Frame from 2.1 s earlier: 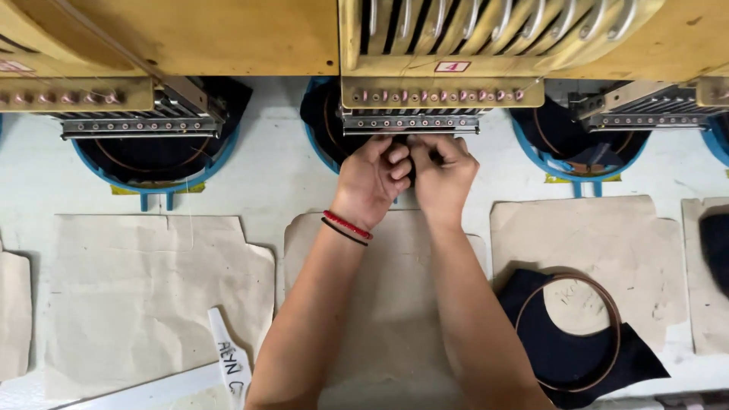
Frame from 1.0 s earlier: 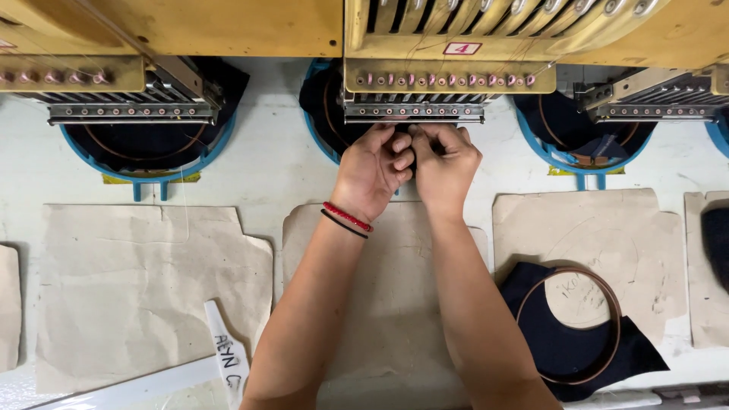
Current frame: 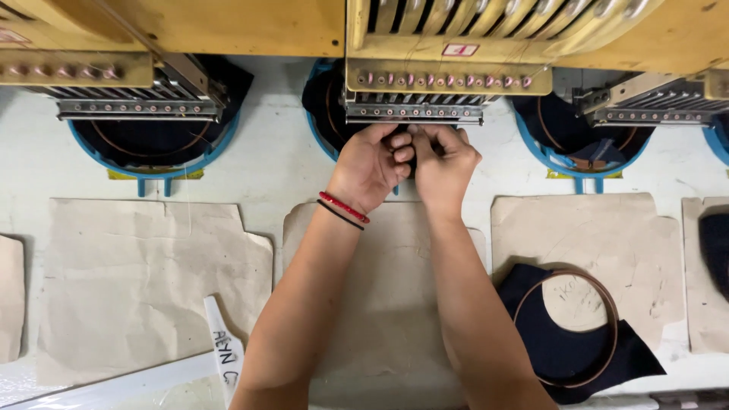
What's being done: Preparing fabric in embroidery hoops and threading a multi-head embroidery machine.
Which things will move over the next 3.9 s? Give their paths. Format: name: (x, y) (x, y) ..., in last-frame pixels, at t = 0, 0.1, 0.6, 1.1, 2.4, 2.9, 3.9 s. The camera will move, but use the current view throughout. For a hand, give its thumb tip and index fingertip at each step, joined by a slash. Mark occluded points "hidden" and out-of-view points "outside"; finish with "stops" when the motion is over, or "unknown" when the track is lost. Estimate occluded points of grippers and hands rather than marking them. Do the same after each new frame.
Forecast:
left hand: (395, 122)/(402, 127) (391, 121)/(398, 127) (392, 126)/(394, 128) (393, 126)/(395, 127) (401, 117)/(403, 128) (403, 114)/(405, 114) (69, 331)/(87, 316)
right hand: (419, 129)/(413, 132) (417, 128)/(409, 130) (418, 132)/(410, 130) (419, 129)/(412, 129) (422, 128)/(417, 129) (433, 139)/(426, 126) (420, 140)/(404, 122)

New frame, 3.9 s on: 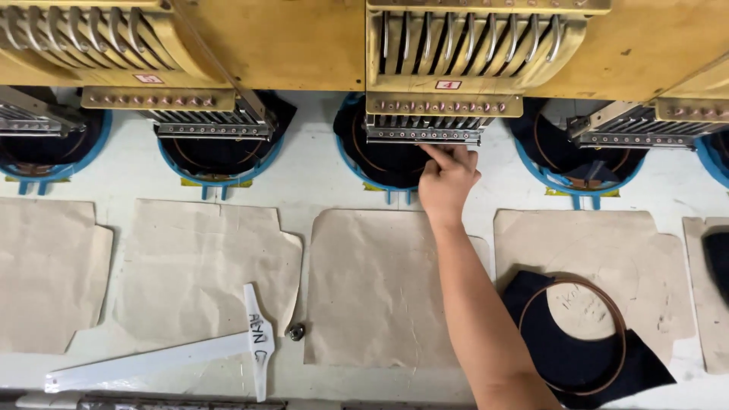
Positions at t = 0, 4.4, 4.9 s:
long gray machine start bar: (308, 407) outside outside
right hand: (435, 164)/(422, 148) outside (412, 381)/(413, 376)

